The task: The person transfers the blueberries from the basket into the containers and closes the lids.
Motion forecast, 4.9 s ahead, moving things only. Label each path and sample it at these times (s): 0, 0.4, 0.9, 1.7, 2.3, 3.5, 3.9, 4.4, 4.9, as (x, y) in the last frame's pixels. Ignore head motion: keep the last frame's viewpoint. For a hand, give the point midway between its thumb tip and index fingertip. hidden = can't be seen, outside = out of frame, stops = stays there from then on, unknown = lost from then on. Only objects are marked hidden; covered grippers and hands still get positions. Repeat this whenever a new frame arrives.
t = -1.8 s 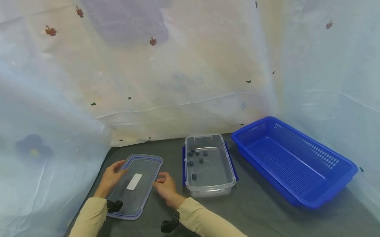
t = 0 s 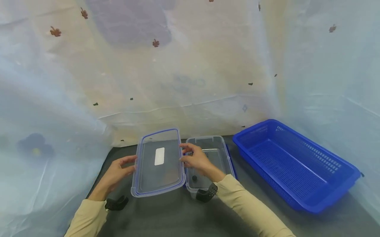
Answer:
clear plastic lid with blue seal: (160, 161) (187, 148) (205, 137) (207, 146) (207, 158) (203, 161) stops
left hand: (134, 162) (160, 147) (177, 136) (182, 145) (185, 155) (182, 159) (181, 160) (181, 165) (182, 165)
right hand: (177, 153) (206, 140) (226, 133) (225, 142) (222, 151) (219, 156) (221, 159) stops

